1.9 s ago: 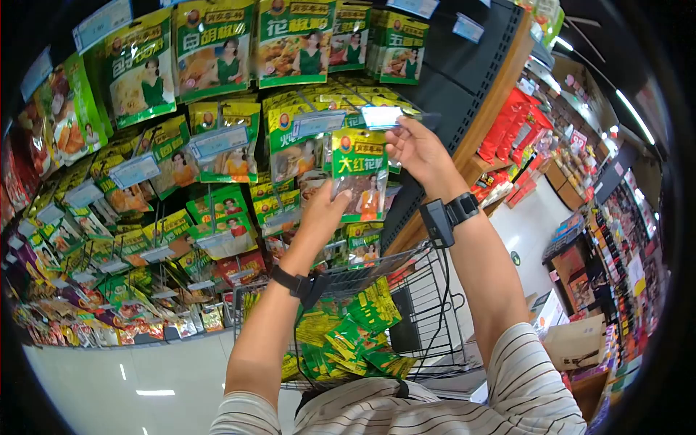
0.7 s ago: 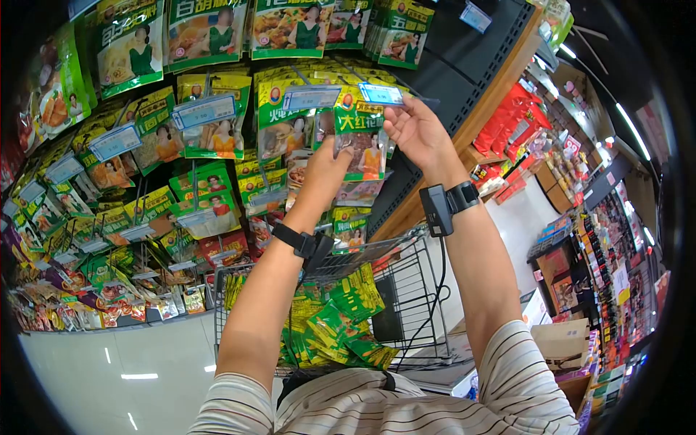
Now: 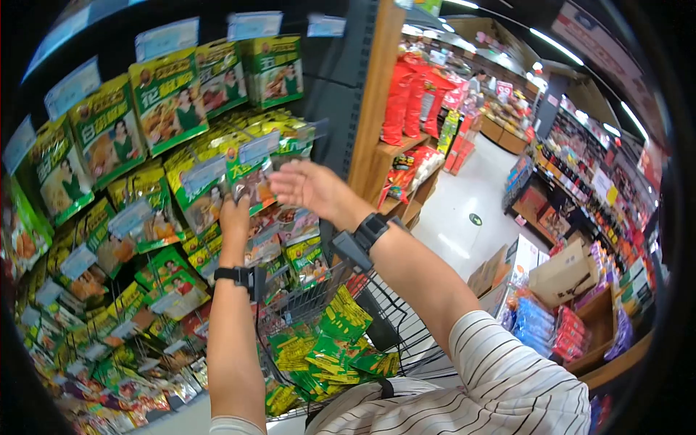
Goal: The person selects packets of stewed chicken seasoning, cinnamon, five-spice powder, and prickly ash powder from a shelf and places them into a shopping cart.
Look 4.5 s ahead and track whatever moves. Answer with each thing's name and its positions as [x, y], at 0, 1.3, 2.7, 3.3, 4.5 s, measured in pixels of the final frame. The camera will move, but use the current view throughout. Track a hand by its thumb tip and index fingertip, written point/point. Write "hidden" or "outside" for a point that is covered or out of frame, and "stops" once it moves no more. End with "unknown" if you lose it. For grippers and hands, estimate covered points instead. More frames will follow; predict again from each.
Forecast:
green and yellow stewed chicken seasoning packet: hidden hidden hidden [318, 376] [331, 355]
left hand: [246, 194]/[239, 194] [278, 390]/[278, 382] [313, 362]/[308, 365] [319, 358]/[313, 355] [299, 349]/[298, 337]
right hand: [293, 163]/[282, 169] [345, 312]/[331, 315] [403, 316]/[387, 319] [397, 311]/[387, 314] [345, 341]/[341, 342]

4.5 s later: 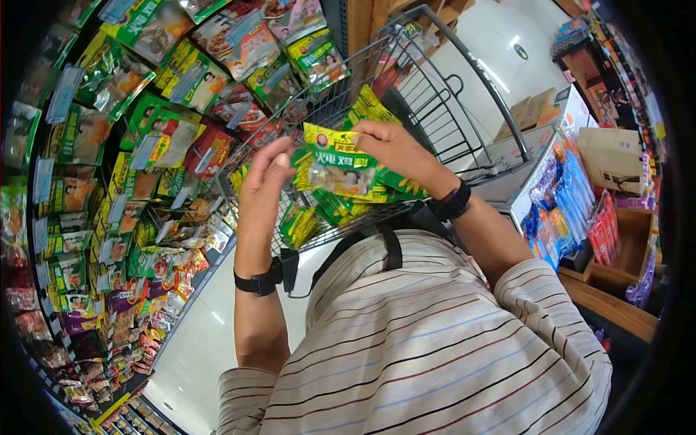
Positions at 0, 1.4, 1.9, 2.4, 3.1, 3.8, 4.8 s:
green and yellow stewed chicken seasoning packet: [337, 163] [287, 160] [280, 178] [273, 185] [267, 188] [263, 181] [270, 176]
left hand: [285, 158]/[289, 142] [254, 193]/[258, 180] [252, 189]/[252, 193] [246, 192]/[247, 197] [243, 208]/[244, 212] [232, 202]/[237, 201] [243, 191]/[246, 169]
right hand: [355, 142]/[352, 144] [313, 127]/[302, 142] [303, 144]/[303, 158] [289, 150]/[287, 164] [287, 170]/[285, 177] [289, 152]/[284, 161] [302, 129]/[290, 143]

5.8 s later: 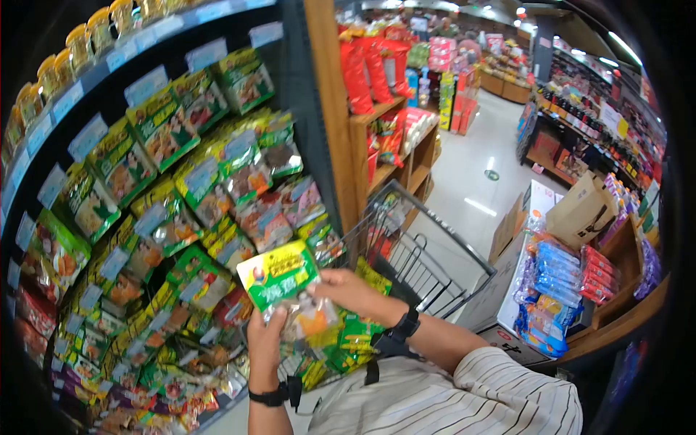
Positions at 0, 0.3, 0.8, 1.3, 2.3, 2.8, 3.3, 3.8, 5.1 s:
green and yellow stewed chicken seasoning packet: [289, 293] [286, 291] [281, 294] [277, 294] [277, 290] [272, 291] [269, 289] [257, 284] [223, 263]
left hand: [282, 308]/[279, 295] [280, 308]/[279, 297] [260, 308]/[268, 299] [264, 306]/[267, 295] [255, 291]/[262, 284] [247, 285]/[254, 277] [240, 283]/[246, 274] [227, 282]/[237, 275] [224, 280]/[224, 273]
right hand: [310, 289]/[302, 287] [309, 286]/[301, 285] [302, 284]/[296, 287] [299, 284]/[292, 287] [299, 281]/[292, 284] [293, 279]/[288, 284] [289, 278]/[284, 283] [275, 272]/[273, 278] [246, 194]/[244, 198]

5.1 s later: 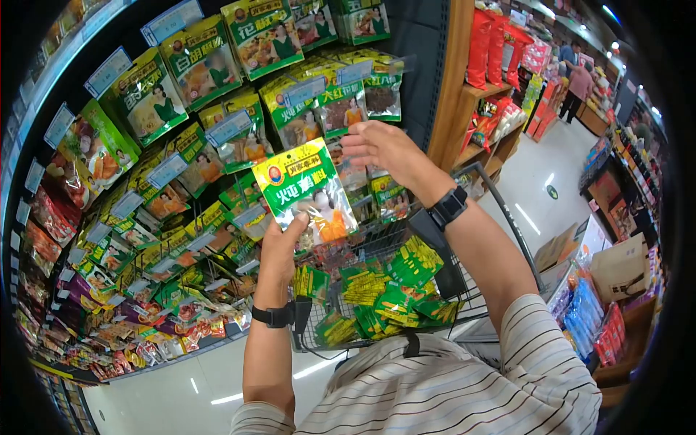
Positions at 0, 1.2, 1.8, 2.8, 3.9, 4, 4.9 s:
green and yellow stewed chicken seasoning packet: [306, 196] [302, 176] [308, 132] [297, 120] hidden hidden hidden
left hand: [303, 216]/[302, 207] [298, 190]/[299, 184] [307, 140]/[313, 139] [296, 129]/[294, 132] [334, 259]/[333, 259] [338, 284]/[337, 285] [360, 288]/[356, 279]
right hand: [360, 127]/[350, 131] [325, 74]/[317, 71] [326, 64]/[316, 67] [342, 100]/[331, 99] [442, 236]/[430, 235] [444, 241]/[433, 240] [456, 256]/[447, 260]

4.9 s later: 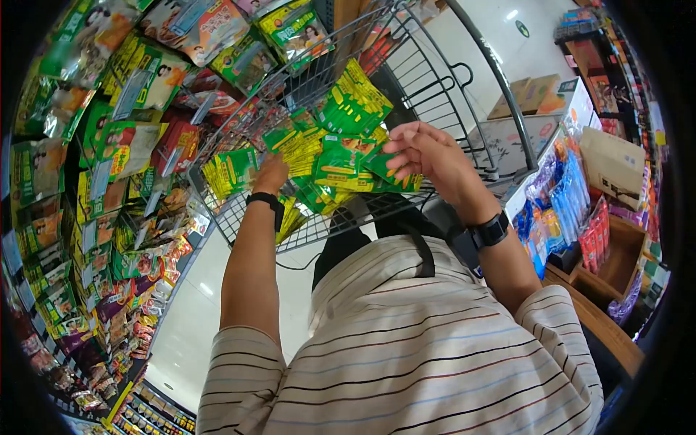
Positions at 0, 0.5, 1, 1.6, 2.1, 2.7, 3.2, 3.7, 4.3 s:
green and yellow prickly ash powder packet: [285, 141] [287, 141] [277, 126] [244, 218] [203, 239] [172, 247] [177, 233] [186, 223] [188, 225]
left hand: [287, 164]/[279, 152] [294, 160]/[290, 150] [277, 146]/[275, 133] [186, 228]/[188, 212] [167, 276]/[173, 243] [192, 288]/[185, 254] [194, 274]/[191, 248] [201, 267]/[195, 239] [200, 272]/[197, 246]
right hand: [411, 131]/[396, 136] [431, 123]/[418, 128] [418, 125]/[406, 130] [288, 188]/[275, 158] [233, 247]/[225, 231] [199, 266]/[192, 249] [218, 262]/[192, 235] [227, 250]/[204, 223] [228, 251]/[209, 226]

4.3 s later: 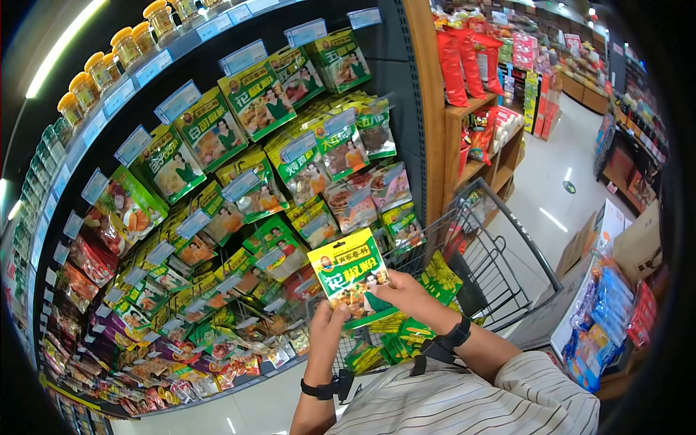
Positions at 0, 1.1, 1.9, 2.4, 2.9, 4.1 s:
green and yellow prickly ash powder packet: [353, 279] [273, 183] [252, 134] [260, 99] [261, 97] hidden
left hand: [345, 306]/[346, 297] [268, 210]/[270, 198] [242, 148]/[245, 143] [251, 111]/[255, 107] [253, 110]/[257, 106] [293, 213]/[298, 205]
right hand: [373, 288]/[364, 282] [332, 164]/[326, 167] [261, 38]/[262, 41] [260, 31]/[259, 35] [258, 36]/[260, 38] [416, 230]/[401, 230]

